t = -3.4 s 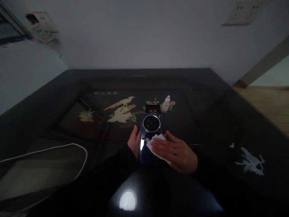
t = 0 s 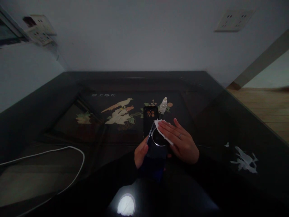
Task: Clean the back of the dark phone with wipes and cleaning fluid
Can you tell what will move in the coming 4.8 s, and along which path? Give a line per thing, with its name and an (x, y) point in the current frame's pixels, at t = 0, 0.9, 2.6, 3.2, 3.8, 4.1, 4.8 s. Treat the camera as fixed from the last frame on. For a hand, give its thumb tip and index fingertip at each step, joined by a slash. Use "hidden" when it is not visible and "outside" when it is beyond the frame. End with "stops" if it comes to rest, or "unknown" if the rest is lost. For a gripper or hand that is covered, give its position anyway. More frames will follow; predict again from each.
dark blue smartphone: (156, 151) (155, 153) hidden (147, 140) (146, 142) (147, 142) (141, 136)
white cleaning wipe: (163, 130) (156, 134) (164, 130) (185, 133) (181, 133) (179, 133) (178, 120)
right hand: (169, 140)/(158, 129) (161, 146)/(151, 137) (169, 141)/(158, 131) (190, 130)/(182, 126) (184, 130)/(180, 126) (184, 130)/(181, 127) (183, 128)/(175, 119)

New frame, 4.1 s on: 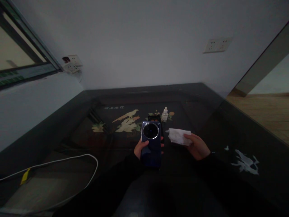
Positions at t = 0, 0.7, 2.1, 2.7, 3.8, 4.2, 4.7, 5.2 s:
dark blue smartphone: (151, 144) (146, 140) hidden (161, 131) (157, 135) (155, 134) (150, 128) (149, 128)
white cleaning wipe: (179, 137) (178, 126) (178, 131) stops
black phone case: (155, 119) (155, 119) (150, 128) (149, 134) (155, 137) (155, 136) (150, 129) (149, 130)
left hand: (150, 141)/(152, 129) (142, 129)/(150, 128) (149, 129)/(148, 119) (148, 130)/(145, 125) (156, 132)/(147, 123) (155, 132)/(147, 123) (149, 128)/(140, 117) (148, 128)/(138, 117)
right hand: (183, 134)/(180, 132) (183, 133)/(174, 125) unknown

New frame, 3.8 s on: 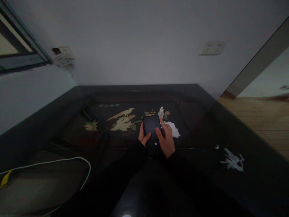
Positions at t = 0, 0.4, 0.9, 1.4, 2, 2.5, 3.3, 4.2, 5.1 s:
dark blue smartphone: (153, 134) (151, 133) (146, 127) (145, 128) (145, 128) (155, 137) (150, 130) (152, 127) (150, 127)
black phone case: (151, 136) (150, 135) (146, 128) (145, 129) (145, 129) (155, 137) (150, 131) (152, 127) (150, 127)
left hand: (152, 132)/(143, 122) (151, 132)/(143, 122) (145, 127)/(136, 115) (144, 127)/(134, 116) (143, 127)/(135, 115) (152, 136)/(147, 118) (149, 127)/(143, 116) (151, 127)/(146, 120) (171, 137)/(170, 133)
right hand: (158, 128)/(160, 117) (155, 130)/(157, 117) (153, 141)/(150, 140) (151, 141)/(152, 142) (151, 141)/(155, 142) (164, 118)/(157, 115) (162, 121)/(161, 115) (156, 132)/(156, 124) (176, 131)/(174, 129)

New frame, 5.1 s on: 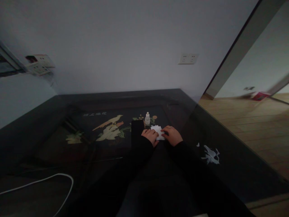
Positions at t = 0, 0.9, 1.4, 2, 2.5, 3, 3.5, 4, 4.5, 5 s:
white cleaning wipe: (158, 133) (153, 133) (149, 132) (151, 134) (149, 134) (148, 130) stops
left hand: (157, 141)/(157, 137) (154, 140)/(155, 140) (152, 143)/(153, 139) (129, 136)/(130, 129) (131, 137)/(130, 129) (139, 148)/(131, 129) stops
right hand: (162, 134)/(160, 132) (157, 135)/(155, 133) (153, 135)/(147, 131) (163, 125)/(157, 120) (153, 133)/(148, 130) (147, 135)/(144, 131) (148, 133)/(145, 128) stops

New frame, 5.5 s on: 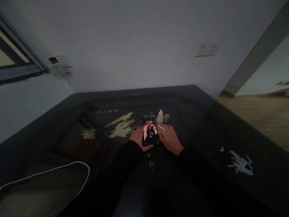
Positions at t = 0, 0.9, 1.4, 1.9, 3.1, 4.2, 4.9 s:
dark blue smartphone: (150, 131) (150, 131) (150, 131) (150, 131) (147, 135) (163, 143) (164, 146)
black phone case: (150, 131) (150, 131) (150, 131) (150, 131) (147, 136) (163, 144) (164, 147)
left hand: (152, 147)/(142, 129) (151, 147)/(142, 129) (152, 147)/(142, 129) (152, 147)/(142, 128) (149, 141)/(140, 128) (145, 153)/(146, 146) (146, 153)/(147, 147)
right hand: (160, 134)/(157, 127) (160, 133)/(157, 127) (161, 134)/(156, 127) (160, 133)/(156, 126) (159, 149)/(154, 139) (179, 136)/(174, 133) (176, 142)/(172, 142)

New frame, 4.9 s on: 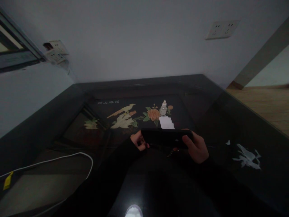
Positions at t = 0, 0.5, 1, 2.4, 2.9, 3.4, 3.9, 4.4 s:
left hand: (148, 144)/(149, 138) (147, 144)/(150, 136) (148, 145)/(150, 135) (144, 137)/(149, 130) (145, 136)/(148, 130) (146, 133)/(149, 129) (146, 131)/(150, 126) (149, 145)/(148, 123)
right hand: (181, 135)/(176, 135) (183, 131)/(181, 135) (181, 127)/(178, 130) (179, 130)/(177, 134) (180, 128)/(177, 133) (178, 130)/(176, 131) (181, 128)/(179, 129) (180, 127)/(178, 128)

